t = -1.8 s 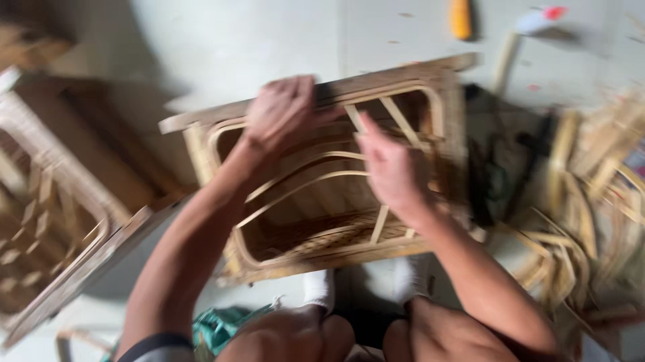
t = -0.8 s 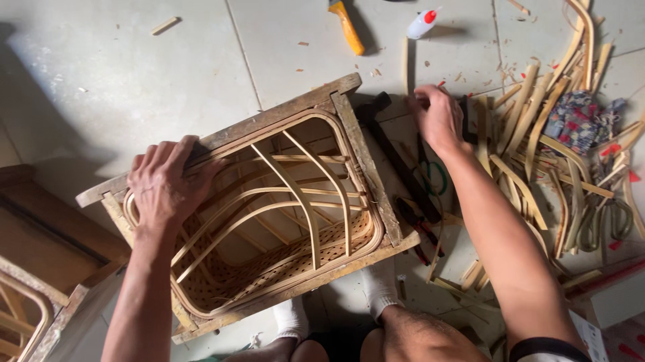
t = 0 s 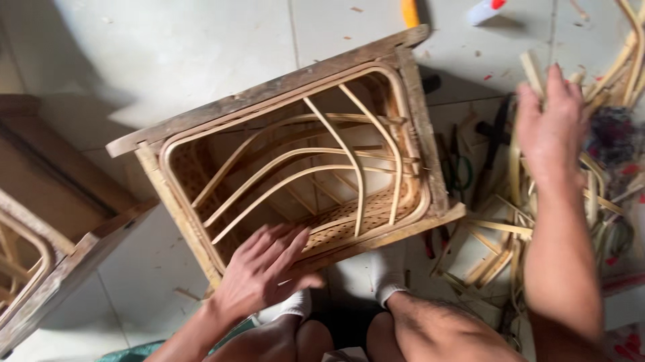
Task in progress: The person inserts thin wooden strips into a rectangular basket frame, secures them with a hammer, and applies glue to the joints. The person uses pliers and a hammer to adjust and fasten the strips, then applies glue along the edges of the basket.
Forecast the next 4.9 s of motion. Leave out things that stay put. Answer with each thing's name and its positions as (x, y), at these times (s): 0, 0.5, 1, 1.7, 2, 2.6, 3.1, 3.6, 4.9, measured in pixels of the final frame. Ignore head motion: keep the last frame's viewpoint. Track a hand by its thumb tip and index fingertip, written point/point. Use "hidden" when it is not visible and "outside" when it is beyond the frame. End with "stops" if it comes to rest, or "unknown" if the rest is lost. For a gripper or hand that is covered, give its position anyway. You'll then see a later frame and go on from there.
woven basket in wooden frame: (292, 166) (289, 162) (269, 163) (304, 169) (319, 164) (327, 154) (313, 163) (331, 159) (299, 163)
left hand: (307, 269)/(300, 224) (282, 263)/(296, 231) (278, 264)/(295, 232) (314, 271)/(316, 241) (319, 269)/(321, 238) (311, 262)/(311, 242) (248, 148)/(233, 112) (284, 107)/(269, 62) (267, 285)/(268, 261)
right hand: (522, 87)/(551, 64) (472, 128)/(476, 123) (502, 200)/(505, 194) (502, 209)/(494, 203) (468, 181)/(466, 153) (313, 123)/(315, 98) (323, 122)/(324, 94) (307, 126)/(308, 101) (505, 188)/(503, 180)

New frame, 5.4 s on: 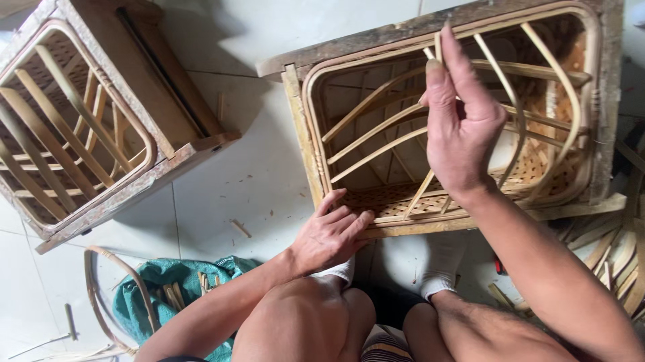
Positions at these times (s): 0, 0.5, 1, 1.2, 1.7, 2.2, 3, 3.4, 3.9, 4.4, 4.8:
woven basket in wooden frame: (448, 116) (438, 108) (458, 108) (448, 112) (433, 106) (391, 101) (376, 109) (421, 112) (418, 99) (408, 98) (413, 97)
hammer: (544, 86) (544, 86) (544, 86) (544, 86) (544, 86) (544, 86) (542, 120) (503, 145) (439, 186) (423, 200) (430, 232)
curved bamboo strip: (437, 121) (417, 117) (419, 143) (411, 150) (391, 110) stops
left hand: (362, 239)/(370, 210) (367, 230)/(372, 190) (365, 66)/(395, 38) (360, 67)/(394, 49) (354, 202)/(371, 176) (341, 234)/(359, 215) (316, 220)/(326, 192) (330, 218)/(329, 195) (271, 182)/(277, 170) (267, 181)/(278, 176) (273, 176)/(281, 173)
right hand: (440, 78)/(454, 41) (412, 75)/(420, 39) (399, 78)/(399, 58) (390, 86)/(389, 70) (576, 161)/(586, 142) (575, 234)/(573, 230) (578, 105)/(582, 99) unknown

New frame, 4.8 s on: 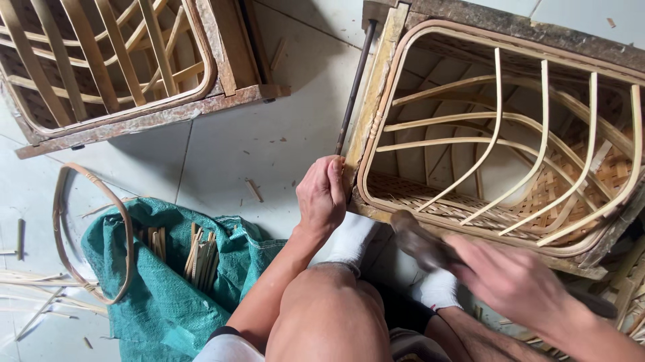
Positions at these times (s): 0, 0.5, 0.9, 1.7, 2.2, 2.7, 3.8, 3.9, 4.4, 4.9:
woven basket in wooden frame: (504, 136) (507, 138) (495, 139) (505, 147) (491, 135) (464, 137) (471, 133) (474, 129) (490, 143) (509, 144)
hammer: (464, 263) (485, 271) (430, 242) (441, 112) (466, 285) (550, 305) (639, 169) outside (531, 74) (423, 41)
left hand: (334, 162)/(340, 162) (364, 179)/(343, 149) (313, 158)/(339, 153) (370, 200)/(343, 148) (369, 216)/(406, 203) (374, 213)/(402, 195) outside/(436, 26) outside (366, 174)/(329, 123) (359, 165)/(336, 121)
right hand: (461, 258)/(449, 227) (483, 277)/(481, 243) (429, 256)/(421, 221) (456, 131)/(454, 106) (485, 281)/(493, 247) (564, 303)/(572, 290) outside outside (567, 71)/(568, 43) (434, 51)/(425, 11)

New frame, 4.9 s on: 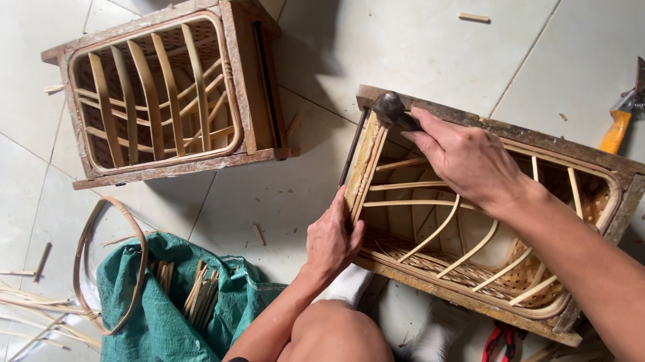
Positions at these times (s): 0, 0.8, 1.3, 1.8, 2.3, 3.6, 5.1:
woven basket in wooden frame: (489, 216) (494, 153) (486, 137) (510, 151) (501, 142) (501, 138) (523, 154)
hammer: (418, 126) outside (616, 262) (621, 303) (453, 104) (461, 111) (553, 315)
left hand: (360, 223)/(342, 184) (394, 99)/(385, 60) (407, 155)/(381, 113) (395, 210)/(380, 163) (384, 210)/(367, 165) (382, 209)/(366, 162) (405, 247)/(422, 221)
right hand: (420, 141)/(414, 112) outside (603, 240)/(601, 248) (591, 286)/(589, 281) (445, 113)/(438, 90) (455, 125)/(446, 98) (545, 326)/(556, 305)

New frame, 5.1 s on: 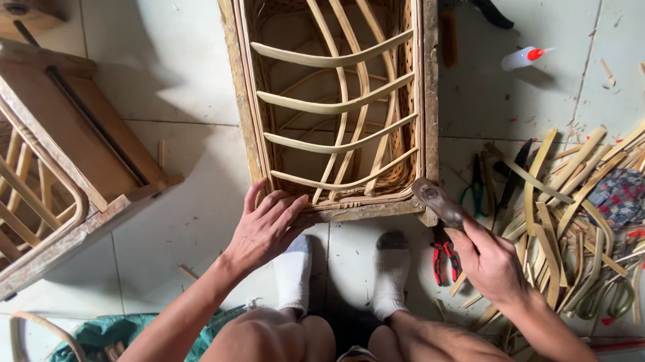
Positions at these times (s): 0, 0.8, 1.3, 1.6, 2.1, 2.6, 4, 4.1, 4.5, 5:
woven basket in wooden frame: (338, 96) (303, 108) (303, 108) (303, 108) (285, 106) (292, 96) (303, 124) (307, 121) (293, 108) (295, 103)
hammer: (459, 221) (436, 170) (442, 176) stops
red-handled pliers: (443, 256) (443, 256) (443, 256) (466, 244) (314, 206) (282, 212) (433, 242) (433, 238) (446, 204) (428, 200)
left hand: (306, 225)/(304, 195) (253, 250)/(261, 261) (264, 240)/(280, 257) (285, 234)/(298, 258) (289, 228)/(306, 241) (295, 227)/(312, 236) (267, 250)/(292, 228) (266, 250)/(294, 229) (269, 249)/(271, 230) (232, 222)/(223, 207)
right hand: (456, 234)/(457, 212) (426, 178)/(434, 165) (426, 256)/(454, 226) (449, 254)/(461, 221) (373, 217)/(346, 188) (335, 213)/(318, 190) (444, 262)/(449, 254) (444, 257)/(447, 249) (441, 217)/(449, 220) (437, 211)/(448, 194)

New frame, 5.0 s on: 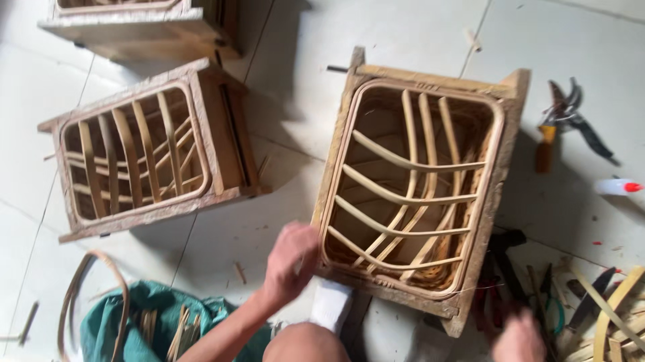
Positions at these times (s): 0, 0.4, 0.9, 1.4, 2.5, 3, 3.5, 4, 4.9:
woven basket in wooden frame: (415, 191) (415, 191) (415, 191) (400, 188) (388, 180) (395, 185) (399, 186) (398, 181) (405, 186)
glue bottle with red cap: (617, 187) (617, 187) (628, 175) (459, 105) (414, 91) (450, 99) (489, 105) (504, 106) (498, 182)
left hand: (318, 249)/(318, 234) (325, 192)/(319, 171) (318, 174)/(316, 161) (363, 108)/(342, 73) (363, 104)/(342, 73) (365, 107)/(345, 73) (366, 109)/(345, 73) (358, 108)/(343, 72) (359, 111)/(347, 77)
right hand: (487, 311)/(502, 298) (605, 213)/outside (610, 178)/(632, 176) (466, 133)/(478, 100) (432, 118)/(438, 93) (463, 124)/(472, 99) (497, 129)/(509, 107) (513, 129)/(526, 112) (507, 187)/(496, 199)

